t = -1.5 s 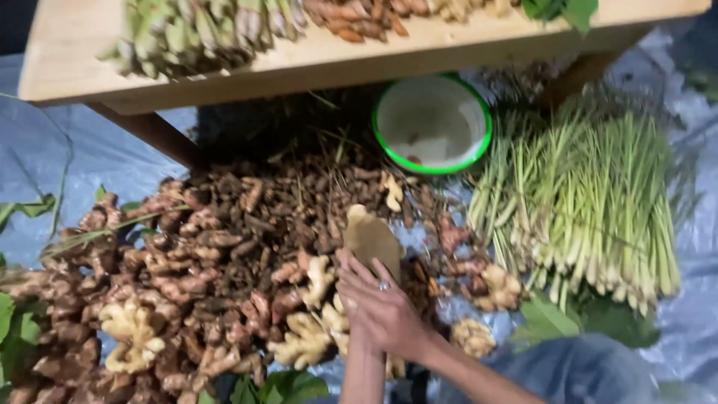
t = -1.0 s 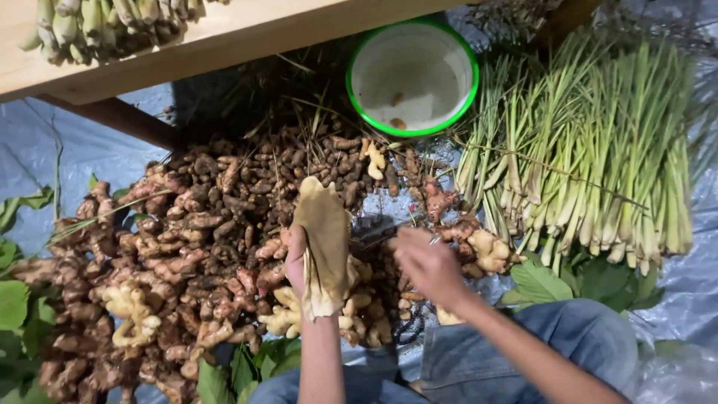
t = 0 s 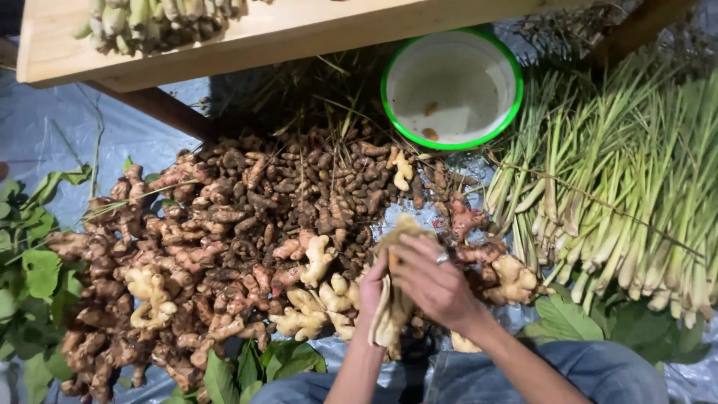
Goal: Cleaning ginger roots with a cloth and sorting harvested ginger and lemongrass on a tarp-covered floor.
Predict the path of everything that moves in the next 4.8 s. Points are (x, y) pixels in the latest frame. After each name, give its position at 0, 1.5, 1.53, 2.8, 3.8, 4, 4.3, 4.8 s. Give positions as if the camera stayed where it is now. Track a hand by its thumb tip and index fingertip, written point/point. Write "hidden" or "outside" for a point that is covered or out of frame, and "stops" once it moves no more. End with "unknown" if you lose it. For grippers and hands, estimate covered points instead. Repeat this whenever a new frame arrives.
stained beige cloth: (393, 286) (406, 277) (406, 277) (399, 277) (402, 278) (405, 276) (408, 275) (398, 272)
plump orange turmeric root: (398, 257) (430, 235) (431, 236) (412, 254) (415, 252) (422, 249) (434, 245) (411, 258)
left hand: (383, 247)/(406, 236) (392, 255)/(420, 239) (392, 255)/(419, 238) (396, 258)/(414, 245) (394, 260)/(415, 242) (398, 261)/(418, 244) (398, 263)/(420, 252) (395, 262)/(413, 243)
right hand: (395, 275)/(389, 269) (422, 248)/(431, 214) (420, 252)/(428, 216) (407, 267)/(410, 232) (407, 265)/(413, 232) (411, 262)/(419, 224) (422, 252)/(430, 231) (402, 269)/(404, 240)

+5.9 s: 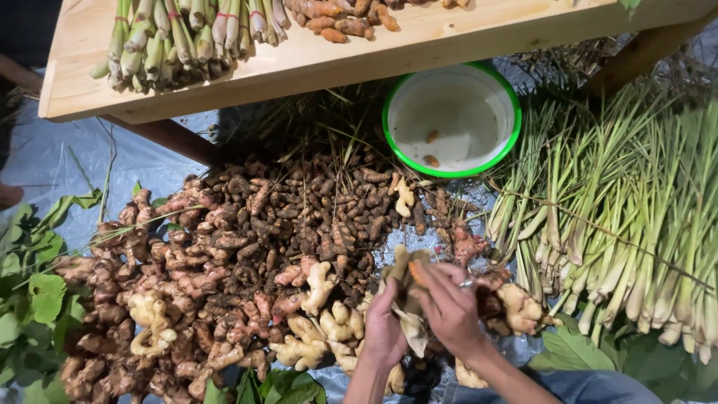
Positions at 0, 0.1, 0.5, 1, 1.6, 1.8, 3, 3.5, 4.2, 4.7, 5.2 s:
stained beige cloth: (405, 297) (399, 292) (413, 283) (394, 282) (316, 291) (305, 281) (374, 268) (371, 268) (367, 267) (362, 266) (417, 328)
plump orange turmeric root: (417, 273) (412, 273) (431, 254) (406, 236) (353, 226) (325, 256) hidden hidden hidden hidden hidden
left hand: (394, 278)/(411, 250) (389, 275)/(406, 252) (407, 282)/(428, 275) (389, 291)/(416, 273) (299, 302)/(332, 264) (295, 296)/(321, 252) (348, 275)/(376, 254) unknown
right hand: (414, 285)/(417, 263) (412, 289)/(411, 266) (436, 269)/(433, 242) (408, 248)/(405, 227) (348, 239)/(350, 216) (339, 253)/(336, 229) outside (310, 4)/outside (302, 30)/outside (367, 315)/(363, 289) (428, 353)/(417, 347)

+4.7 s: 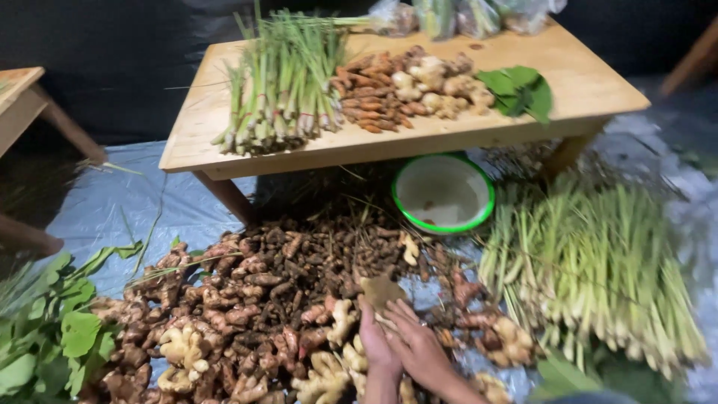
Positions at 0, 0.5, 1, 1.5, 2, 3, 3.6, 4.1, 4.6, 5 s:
stained beige cloth: (381, 294) (428, 342) (433, 366) (449, 388) (449, 401) (417, 350) (429, 353) (433, 358) (444, 362) (442, 363)
slender orange turmeric root: hidden hidden hidden hidden hidden hidden (467, 347) (450, 355) stops
left hand: (362, 303)/(381, 287) (397, 334)/(415, 327) (402, 365)/(422, 355) (410, 377)/(433, 367) (408, 373)/(430, 369) (411, 345)/(399, 339) (429, 346)/(424, 339) (441, 347)/(434, 343) (443, 350)/(435, 345) (435, 348)/(430, 351)
right hand: (391, 325)/(386, 306) (439, 354)/(431, 351) outside/(469, 400) outside outside (459, 363)/(458, 355) (470, 354)/(471, 345) (449, 369)/(449, 348) (455, 355)/(459, 332) (445, 363)/(451, 338)

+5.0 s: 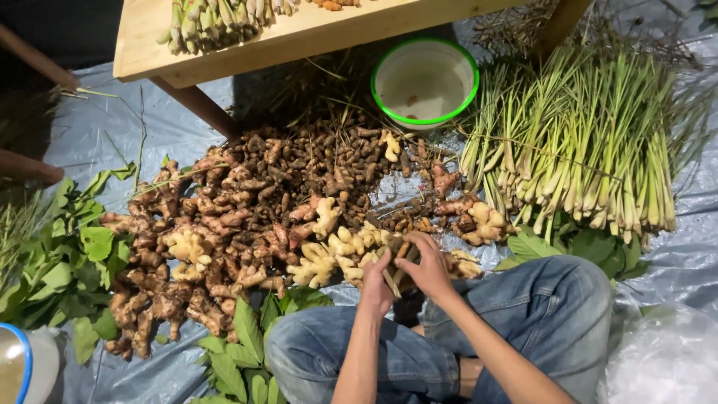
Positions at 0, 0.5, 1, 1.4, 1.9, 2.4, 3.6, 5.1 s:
slender orange turmeric root: (403, 249) (408, 250) (407, 248) (416, 240) (401, 258) (407, 254) hidden (414, 257)
left hand: (388, 248)/(388, 252) (397, 250)/(391, 253) (401, 255)/(391, 251) (395, 251)/(391, 250) (393, 250)/(389, 248) (396, 251)/(392, 252) (399, 256)/(392, 251) (379, 246)/(400, 247)
right hand: (395, 260)/(404, 239) (399, 261)/(404, 240) (406, 256)/(404, 244) (417, 245)/(417, 235) (401, 268)/(404, 249) (399, 266)/(406, 243) (406, 258)/(409, 249) (411, 254)/(416, 249)

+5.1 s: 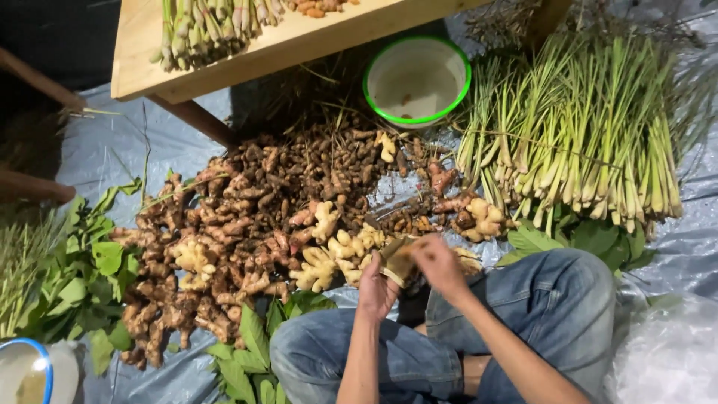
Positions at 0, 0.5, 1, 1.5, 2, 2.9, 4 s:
stained beige cloth: (397, 260) (396, 254) (397, 260) (398, 258) (388, 265) (307, 204) (306, 197)
slender orange turmeric root: (407, 251) (418, 231) (418, 238) (409, 244) (381, 182) (320, 47) hidden
left hand: (371, 243)/(393, 242) (365, 245)/(390, 242) (367, 245)/(391, 241) (372, 247)/(393, 243) (368, 255)/(388, 247) (281, 202)/(306, 184) (281, 202)/(300, 184)
right hand: (405, 249)/(409, 244) (420, 238)/(420, 242) (420, 238)/(425, 230) (408, 248)/(410, 238) (395, 248)/(389, 246) (322, 53)/(320, 46) (320, 8)/outside

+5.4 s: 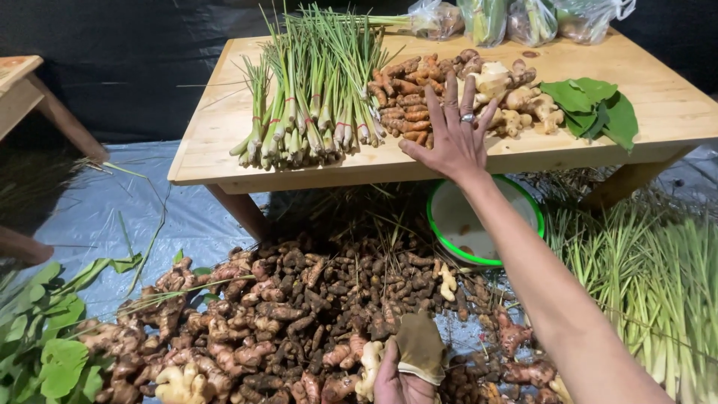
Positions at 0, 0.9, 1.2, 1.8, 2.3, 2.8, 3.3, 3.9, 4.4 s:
stained beige cloth: (418, 347) (432, 348) (462, 368) (465, 375) (480, 385) (481, 384) (472, 375) (473, 368) (479, 364)
small orange turmeric root: hidden hidden hidden hidden (505, 383) (496, 384) (497, 381) (489, 361) (487, 352)
left hand: (389, 345)/(415, 324) (416, 344)/(413, 330) (443, 357)/(445, 350) (444, 368)/(446, 361) (489, 377)/(466, 375) (487, 376)/(479, 367) (480, 367)/(476, 365) (479, 362)/(477, 358) (484, 357)/(493, 369)
right hand: (401, 143)/(429, 85) (518, 354)/(512, 347) (509, 388)/(511, 387) (510, 384)/(509, 380) (517, 382)/(505, 365) (515, 363)/(502, 356) (506, 363)/(490, 354) (497, 363)/(490, 344) (490, 363)/(493, 355)

